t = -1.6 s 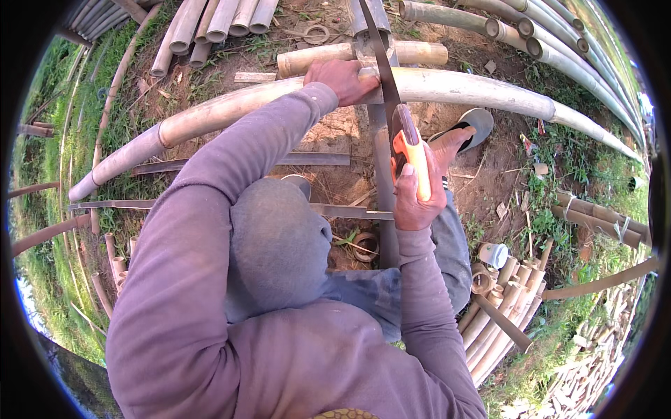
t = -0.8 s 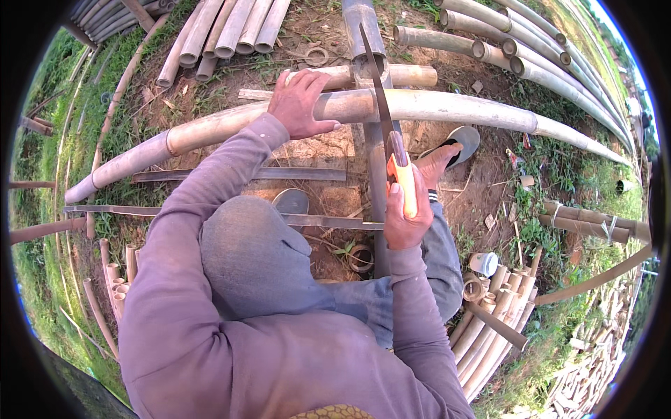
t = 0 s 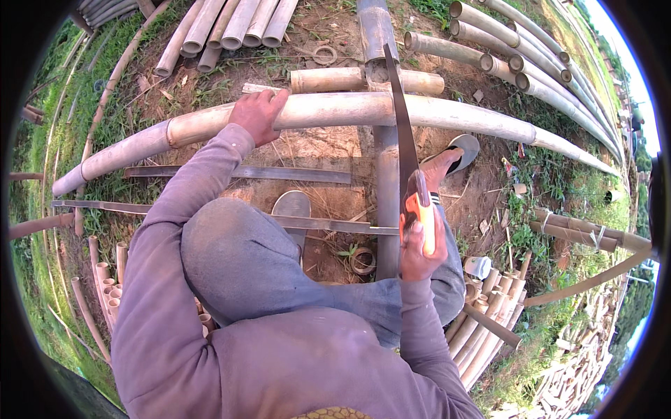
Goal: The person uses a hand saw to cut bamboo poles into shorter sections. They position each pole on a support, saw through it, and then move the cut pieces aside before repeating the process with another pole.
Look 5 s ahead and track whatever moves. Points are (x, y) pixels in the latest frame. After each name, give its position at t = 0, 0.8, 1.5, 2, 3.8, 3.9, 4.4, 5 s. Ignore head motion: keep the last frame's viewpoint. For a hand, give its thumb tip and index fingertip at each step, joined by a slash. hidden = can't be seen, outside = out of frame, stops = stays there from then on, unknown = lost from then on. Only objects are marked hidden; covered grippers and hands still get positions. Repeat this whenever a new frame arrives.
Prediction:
hand saw with orange handle: (410, 168) (409, 127) (407, 178) (406, 141) (407, 201) (406, 145) (403, 191) (406, 171)
long bamboo pole: (414, 109) (421, 106) (413, 102) (417, 99) (409, 97) (415, 96) (407, 94) (413, 96)
left hand: (274, 132)/(283, 95) (273, 124)/(285, 88) (268, 128)/(281, 89) (271, 121)/(282, 85) (266, 117)/(273, 85) (269, 115)/(277, 83) (264, 114)/(277, 79) (269, 112)/(282, 76)
right hand: (417, 222)/(432, 204) (415, 173)/(425, 157) (413, 239)/(424, 220) (415, 193)/(427, 176) (406, 254)/(407, 253) (408, 200)/(410, 202) (402, 259)/(405, 259) (406, 235)/(407, 230)

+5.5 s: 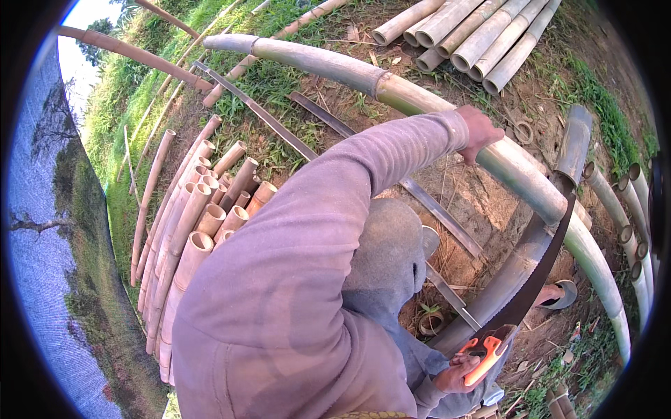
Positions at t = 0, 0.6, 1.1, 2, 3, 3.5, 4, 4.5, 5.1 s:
hand saw with orange handle: (521, 304) (520, 298) (572, 234) (527, 295) (559, 243) (570, 225) (574, 216) (573, 221) (533, 269)
long bamboo pole: (561, 215) (568, 226) (574, 228) (574, 217) (576, 223) (578, 225) (579, 226) (578, 230) (566, 225)
left hand: (468, 165)/(488, 141) (467, 154)/(491, 133) (469, 150)/(495, 124) (470, 145)/(490, 121) (474, 146)/(494, 121) (474, 145)/(496, 120) (471, 146)/(494, 122) (473, 148)/(496, 125) (462, 150)/(488, 123)
right hand: (482, 355)/(485, 350) (489, 337)/(488, 340) (558, 275)/(565, 264) (495, 347)/(511, 334) (538, 284)/(550, 276) (553, 266)/(563, 257) (558, 253)/(569, 244) (557, 264)/(567, 255) (504, 319)/(520, 310)

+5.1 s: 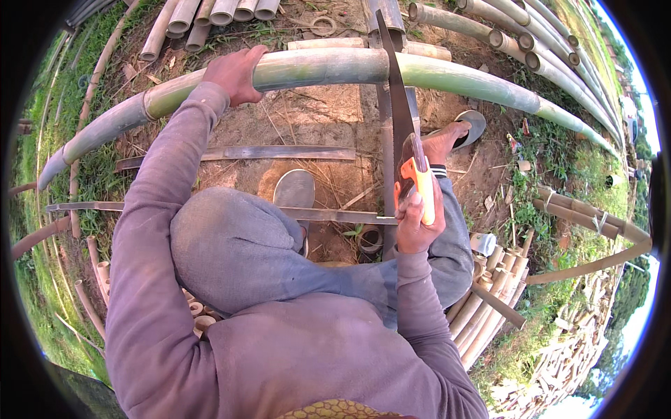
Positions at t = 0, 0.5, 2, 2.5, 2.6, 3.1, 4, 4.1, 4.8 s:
hand saw with orange handle: (404, 131) (404, 79) (410, 126) (398, 92) (413, 160) (401, 121) (403, 97) (398, 61) (404, 122)
long bamboo pole: (411, 70) (421, 74) (406, 67) (410, 68) (403, 68) (401, 67) (408, 73) (409, 67) (393, 65)
right hand: (415, 194)/(425, 173) (426, 113)/(429, 113) (429, 182)/(432, 179) (411, 132)/(411, 134) (428, 228)/(429, 225) (407, 178)/(411, 176) (405, 138)/(409, 140) (396, 98)/(401, 102) (407, 167)/(411, 166)

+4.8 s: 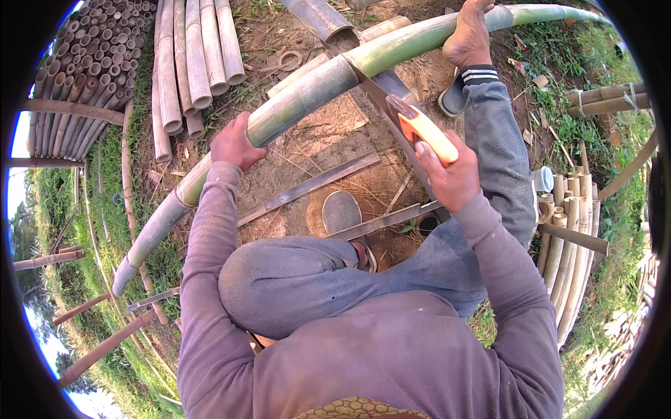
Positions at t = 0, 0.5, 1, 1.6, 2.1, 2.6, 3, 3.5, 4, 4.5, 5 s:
hand saw with orange handle: (394, 108) (371, 79) (359, 58) (364, 64) (365, 58) (367, 63) (432, 147) (438, 148) (421, 135) (381, 112) (376, 168)
long bamboo pole: (367, 60) (369, 59) (375, 54) (378, 54) (381, 53) (382, 54) (373, 61) (373, 61) (370, 61) (509, 36) (509, 36)
greenish bamboo section: hidden hidden hidden hidden hidden hidden hidden hidden hidden (207, 173) (187, 226)
left hand: (263, 149)/(247, 114) (265, 147)/(251, 112) (270, 145)/(254, 110) (269, 145)/(253, 110) (272, 142)/(257, 109) (272, 145)/(259, 111) (268, 152)/(254, 118) (266, 152)/(254, 119) (264, 150)/(251, 118) (249, 156)/(234, 124) (294, 177)/(281, 137)
right hand: (418, 148)/(423, 144) (385, 105)/(395, 107) (375, 82)/(386, 85) (377, 90)/(390, 91) (377, 79)/(389, 83) (378, 84)/(389, 87) (454, 191)/(458, 183) (465, 195)/(466, 186) (450, 185)/(453, 180) (398, 152)/(407, 146) (424, 145)/(453, 113)

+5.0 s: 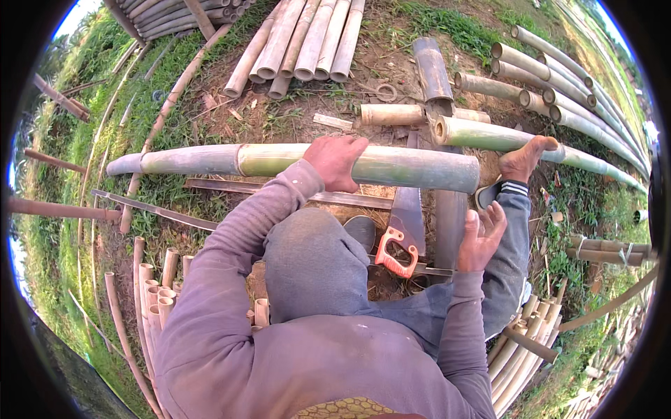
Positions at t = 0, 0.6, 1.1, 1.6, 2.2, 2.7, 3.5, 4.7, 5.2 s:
long bamboo pole: (524, 144) (524, 144) (524, 144) (524, 144) (524, 144) (524, 144) (572, 171) (396, 116) (307, 128)
greenish bamboo section: (278, 159) (316, 177) (386, 120) (409, 94) (322, 20) (306, 20) (298, 25) stops
left hand: (352, 183)/(361, 147) (211, 172)/(224, 167) (394, 110)/(395, 110) (384, 60)/(369, 63) (304, 100)/(313, 105) (294, 65)/(288, 71) (444, 170)/(455, 137) (159, 120)/(169, 120) (235, 164)/(218, 158)
right hand: (465, 212)/(492, 200) (555, 209)/(551, 195) (543, 332)/(539, 325) (480, 285)/(458, 276) (333, 152)/(336, 139) (378, 236)/(387, 217) (399, 242)/(410, 230) (392, 284)/(401, 260) (395, 275)/(399, 258)

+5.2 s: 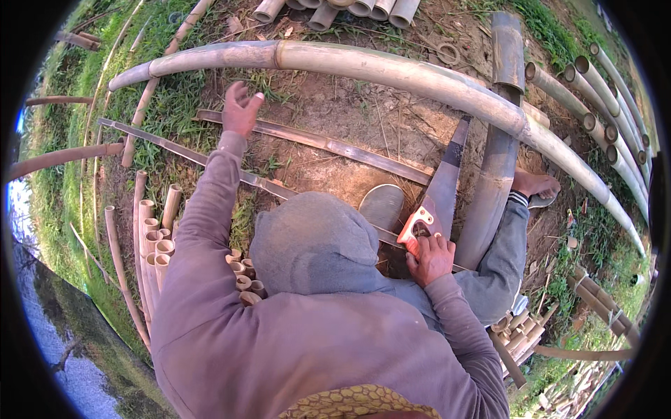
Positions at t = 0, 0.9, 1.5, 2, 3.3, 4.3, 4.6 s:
hand saw with orange handle: (439, 199) (440, 187) (443, 191) (443, 191) (443, 191) (475, 258) (487, 251)
long thin notched bamboo strip: (252, 179) (216, 145) (258, 105) (244, 105) (340, 54) (348, 55) (351, 53)
left hand: (253, 99)/(233, 89) (241, 167)/(241, 152) (333, 150)/(312, 120) (314, 130)/(291, 111) (341, 67)/(345, 52) (329, 61)/(333, 46) (334, 59)/(337, 44)
right hand: (410, 256)/(419, 240) (411, 234)/(418, 212) (460, 203)/(469, 184) (452, 180)/(458, 160) (474, 128)/(486, 111) (452, 316)/(464, 314) (459, 309)/(469, 306)

